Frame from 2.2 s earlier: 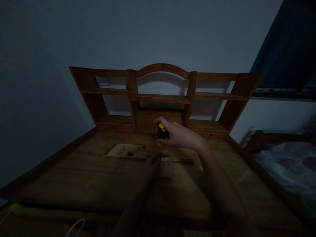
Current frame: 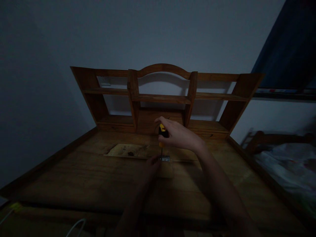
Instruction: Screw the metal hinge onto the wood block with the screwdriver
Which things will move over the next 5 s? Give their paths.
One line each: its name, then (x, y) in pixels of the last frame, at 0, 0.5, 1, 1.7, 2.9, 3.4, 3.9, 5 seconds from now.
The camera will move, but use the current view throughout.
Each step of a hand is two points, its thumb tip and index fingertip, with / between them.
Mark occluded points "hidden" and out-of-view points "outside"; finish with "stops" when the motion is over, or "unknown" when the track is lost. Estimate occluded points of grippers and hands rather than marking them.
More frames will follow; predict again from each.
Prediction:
yellow and black screwdriver: (162, 140) (162, 140) (162, 141) (164, 141) (173, 132) (186, 102) (209, 161) (201, 170)
small wood block: (166, 170) (166, 170) (166, 170) (166, 170) (166, 170) (166, 170) (166, 170) (164, 150)
left hand: (162, 160)/(163, 155) (161, 160)/(163, 154) (161, 160)/(163, 154) (160, 160)/(162, 154) (159, 157)/(158, 151) (158, 157)/(158, 151) (160, 159)/(160, 151) (163, 147)/(159, 151)
right hand: (160, 137)/(156, 123) (161, 137)/(157, 128) (163, 139)/(158, 129) (162, 137)/(161, 132) (173, 118)/(175, 117) (201, 94)/(197, 97) (211, 167)/(215, 163) (204, 175)/(205, 172)

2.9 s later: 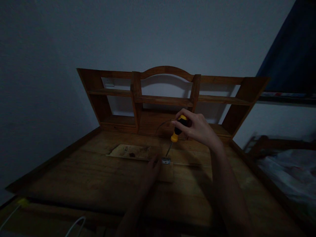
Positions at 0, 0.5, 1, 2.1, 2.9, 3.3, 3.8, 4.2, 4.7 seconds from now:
yellow and black screwdriver: (175, 136) (188, 106) (210, 165) (203, 174) (201, 174) (199, 174) stops
small wood block: (166, 172) (166, 172) (166, 172) (166, 151) (164, 155) (165, 162) stops
left hand: (161, 159)/(159, 153) (159, 159)/(160, 153) (162, 161)/(161, 153) (165, 150)/(161, 153) (163, 155)/(163, 157) (159, 172)/(171, 159) (161, 166)/(171, 159) stops
right hand: (175, 122)/(177, 121) (204, 99)/(200, 101) (213, 173)/(217, 168) (206, 179)/(206, 177) (204, 179)/(205, 177) (203, 181)/(203, 178) stops

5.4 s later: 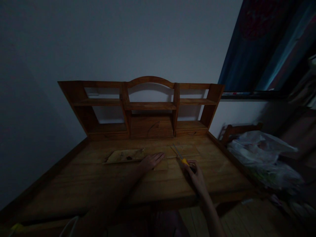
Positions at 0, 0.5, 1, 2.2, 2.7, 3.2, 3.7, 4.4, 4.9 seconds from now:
small wood block: (160, 159) (159, 156) (158, 149) (160, 159) (158, 149) (158, 149) (156, 154) (158, 152) (158, 150)
left hand: (156, 162)/(165, 156) (159, 160)/(163, 156) (160, 149)/(157, 144) (158, 164)/(166, 158) (159, 145)/(160, 144) (159, 142)/(161, 145) (159, 158)/(160, 152) (158, 151)/(159, 153) (157, 149)/(156, 149)

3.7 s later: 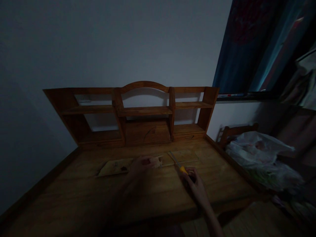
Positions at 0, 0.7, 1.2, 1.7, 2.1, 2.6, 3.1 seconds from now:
yellow and black screwdriver: (183, 170) (183, 169) (183, 169) (183, 170) (183, 170) (189, 167) (217, 173)
small wood block: (154, 162) (155, 159) (156, 156) (158, 175) (157, 176) (158, 176) (178, 168)
metal hinge: hidden hidden hidden (157, 165) (157, 165) (158, 165) (177, 159)
long wooden plank: (143, 165) (143, 165) (143, 165) (143, 165) (143, 165) (144, 162) (167, 152)
left hand: (156, 166)/(157, 160) (154, 158)/(156, 161) (154, 156)/(153, 156) (153, 176)/(157, 159) (146, 169)/(146, 154) (146, 169)/(145, 153) (166, 160)/(164, 146)
right hand: (186, 173)/(187, 171) (186, 173)/(187, 172) (186, 173)/(186, 172) (186, 173)/(187, 172) (186, 173)/(186, 171) (194, 172)/(195, 169) (216, 177)/(221, 175)

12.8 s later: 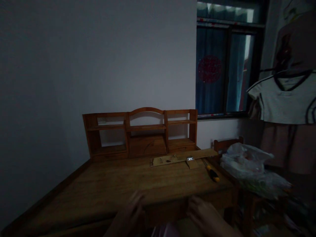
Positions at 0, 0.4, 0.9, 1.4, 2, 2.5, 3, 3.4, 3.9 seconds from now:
left hand: (143, 205)/(146, 197) (147, 172)/(148, 168) (150, 161)/(151, 163) unknown

